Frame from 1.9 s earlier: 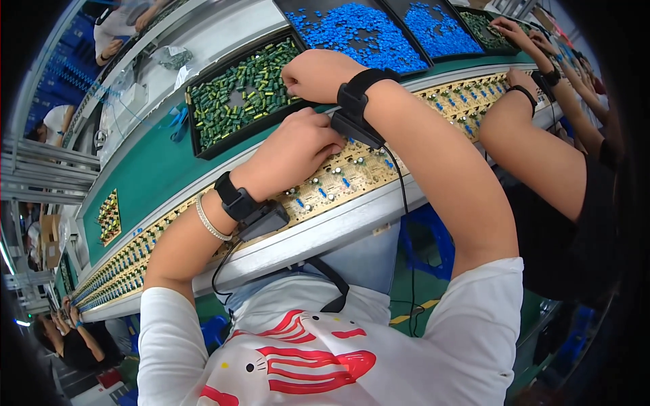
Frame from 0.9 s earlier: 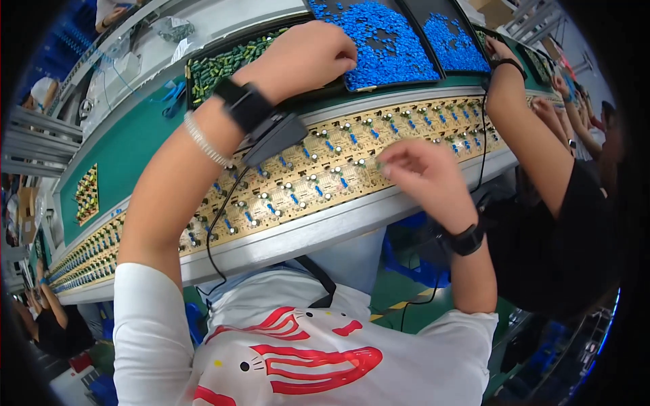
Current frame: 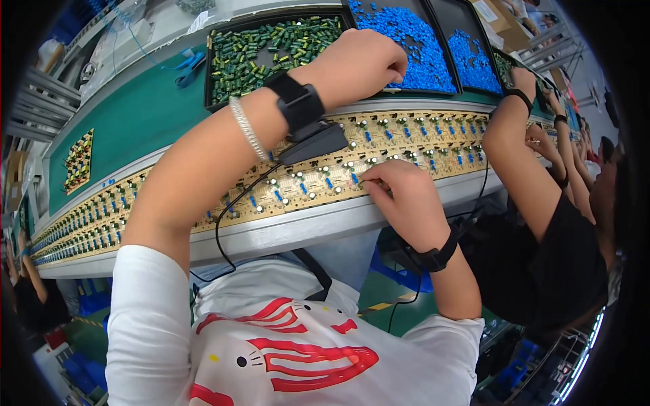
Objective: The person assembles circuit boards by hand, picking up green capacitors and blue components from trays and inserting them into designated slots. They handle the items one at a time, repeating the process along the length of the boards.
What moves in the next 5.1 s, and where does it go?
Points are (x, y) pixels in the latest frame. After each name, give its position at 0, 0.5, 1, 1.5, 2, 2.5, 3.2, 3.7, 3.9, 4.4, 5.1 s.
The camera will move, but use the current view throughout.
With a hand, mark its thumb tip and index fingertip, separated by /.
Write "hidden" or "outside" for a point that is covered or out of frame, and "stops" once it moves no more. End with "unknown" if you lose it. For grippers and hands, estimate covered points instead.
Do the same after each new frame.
small blue component: (395, 84) (360, 151) hidden hidden hidden hidden hidden hidden hidden hidden hidden
small blue component: hidden hidden hidden hidden (421, 71) (407, 120) (366, 175) (364, 176) hidden hidden hidden
green capacitor: hidden hidden hidden hidden hidden hidden (272, 57) (295, 84) (305, 97) (335, 138) (313, 159)
left hand: (395, 74)/(398, 70) (354, 149)/(360, 145) (365, 167)/(370, 166) (363, 166)/(361, 171) (356, 170)/(358, 171) (357, 174)/(358, 172) (278, 60)/(281, 53) (282, 60)/(279, 57) (302, 88)/(306, 77) (324, 144)/(341, 136) (312, 159)/(318, 153)
right hand: (370, 185)/(368, 177) (401, 129)/(403, 121) (399, 70)/(406, 70) (415, 65)/(416, 63) (429, 75)/(421, 69) (417, 126)/(407, 115) (377, 182)/(373, 174) (372, 182)/(371, 176) (370, 183)/(370, 178) (361, 181)/(362, 177) (322, 77)/(322, 72)

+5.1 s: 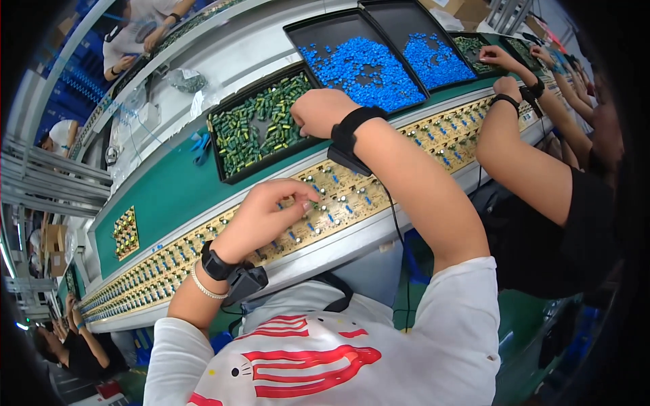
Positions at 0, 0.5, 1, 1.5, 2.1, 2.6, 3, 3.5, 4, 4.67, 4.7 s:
green capacitor: hidden hidden hidden hidden (364, 158) (384, 214) (359, 218) (344, 221) stops
green capacitor: hidden hidden hidden hidden hidden hidden hidden hidden (270, 149) (309, 199) (312, 200)
left hand: (309, 204)/(314, 197) (328, 188)/(334, 181) (330, 188)/(336, 183) (329, 193)/(337, 188) (328, 196)/(331, 191) (328, 193)/(329, 192) (309, 173)/(318, 155) (262, 145)/(262, 135) (265, 151)/(269, 142) (305, 200)/(313, 196) (307, 200)/(314, 196)
right hand: (306, 130)/(305, 125) (303, 130)/(301, 128) (300, 141)/(294, 127) (305, 133)/(306, 125) (362, 170)/(366, 155) (383, 223)/(384, 213) (369, 227)/(365, 215) (357, 228)/(353, 221) (358, 229)/(351, 220) (355, 203)/(354, 192) (352, 186)/(352, 175)

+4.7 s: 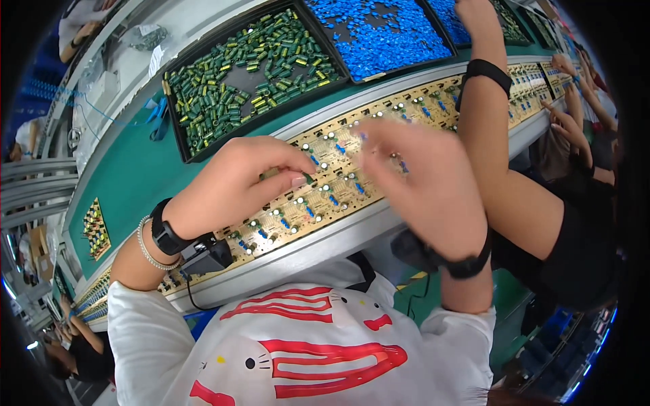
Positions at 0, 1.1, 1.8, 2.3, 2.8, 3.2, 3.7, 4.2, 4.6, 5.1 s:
green capacitor: hidden hidden (384, 202) (377, 199) (368, 194) (369, 197) (365, 200) hidden hidden hidden
left hand: (300, 179)/(308, 171) (324, 158)/(337, 147) (229, 100)/(232, 72) (228, 107)/(240, 93) (224, 112)/(236, 94) (236, 126)/(249, 114) (244, 153)/(257, 141) (276, 184)/(283, 175) (283, 186)/(290, 173) (339, 156)/(348, 151)
right hand: (363, 162)/(362, 145) (311, 64)/(305, 62) (385, 214)/(385, 193) (380, 209)/(376, 193) (378, 201)/(375, 192) (377, 203)/(370, 189) (374, 204)/(363, 195) (360, 214)/(348, 200) (347, 217)/(333, 201) (304, 73)/(305, 70)

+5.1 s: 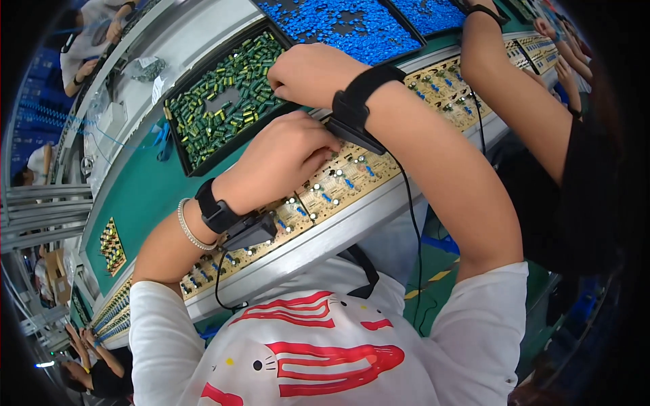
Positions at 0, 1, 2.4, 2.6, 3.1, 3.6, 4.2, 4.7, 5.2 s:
green capacitor: hidden hidden hidden hidden hidden (223, 119) (295, 162) hidden hidden
left hand: (324, 157)/(332, 151) (314, 159)/(328, 156) (229, 123)/(226, 114) (230, 125)/(227, 117) (228, 124)/(229, 112) (219, 126)/(221, 113) (282, 166)/(290, 157) (317, 158)/(327, 150) (309, 161)/(324, 153)
right hand: (286, 87)/(287, 84) (285, 71)/(287, 73) (365, 201)/(364, 192) (365, 199)/(364, 191) (359, 201)/(362, 195) (347, 206)/(351, 194) (287, 84)/(293, 78) (278, 75)/(275, 76) (374, 140)/(373, 126)

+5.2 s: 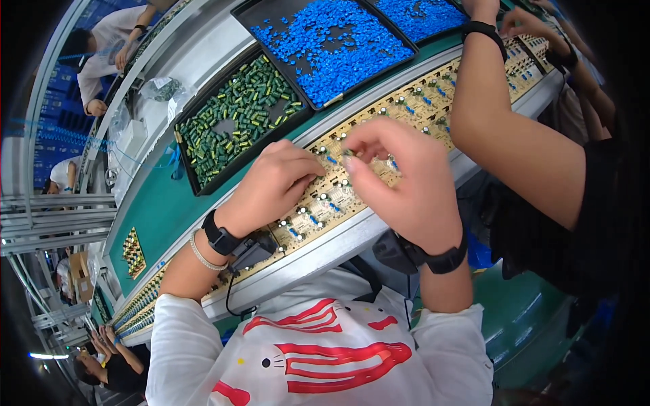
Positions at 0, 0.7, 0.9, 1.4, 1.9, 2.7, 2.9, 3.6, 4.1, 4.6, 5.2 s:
green capacitor: (347, 153) (353, 209) (348, 211) (348, 212) hidden hidden hidden hidden hidden hidden hidden
small blue component: hidden hidden hidden hidden hidden hidden hidden hidden hidden (322, 111) (347, 207)
left hand: (306, 180)/(320, 172) (311, 92)/(316, 78) (326, 86)/(324, 75) (321, 69)/(322, 72) (311, 75)/(308, 77) (333, 197)/(340, 197) (332, 196)/(337, 197) (326, 197)/(333, 197) (324, 197)/(330, 198) (326, 206)/(327, 205) (280, 157)/(290, 148)
right hand: (353, 163)/(352, 149) (362, 218)/(356, 202) (360, 215)/(351, 206) (360, 214)/(352, 206) (351, 220)/(345, 208) (337, 76)/(349, 66) (336, 75)/(346, 70) (346, 54)/(344, 56) (340, 56)/(342, 55) (335, 120)/(332, 116) (356, 211)/(352, 202)

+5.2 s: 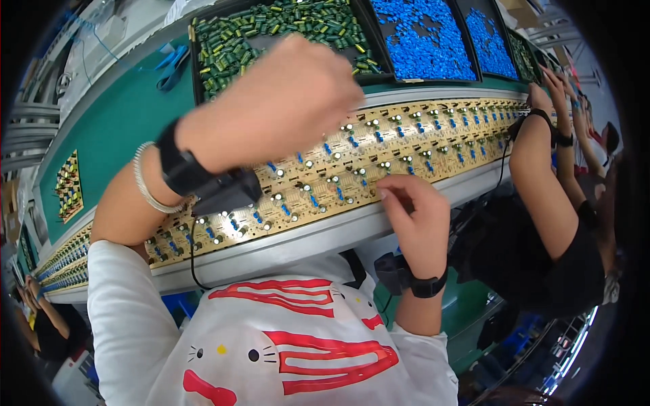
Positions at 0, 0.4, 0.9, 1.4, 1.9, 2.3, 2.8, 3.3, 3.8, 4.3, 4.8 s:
green capacitor: hidden (272, 63) (295, 105) (324, 160) hidden hidden hidden hidden hidden hidden hidden
left hand: (335, 108)/(348, 103) (271, 68)/(269, 58) (285, 92)/(298, 70) (313, 163)/(330, 158) (329, 149)/(342, 145) (330, 150)/(344, 149) (346, 158)/(340, 156) (298, 70)/(297, 59) (305, 64)/(293, 65) (295, 112)/(319, 103) (317, 170)/(330, 162)
right hand: (387, 193)/(383, 182) (378, 194)/(377, 183) (373, 193)/(381, 188) (328, 57)/(339, 57) (327, 61)/(332, 51) (339, 57)/(339, 53) (351, 57)/(351, 52) (404, 155)/(406, 142) (378, 204)/(372, 194) (373, 206)/(368, 197) (361, 212)/(353, 187)

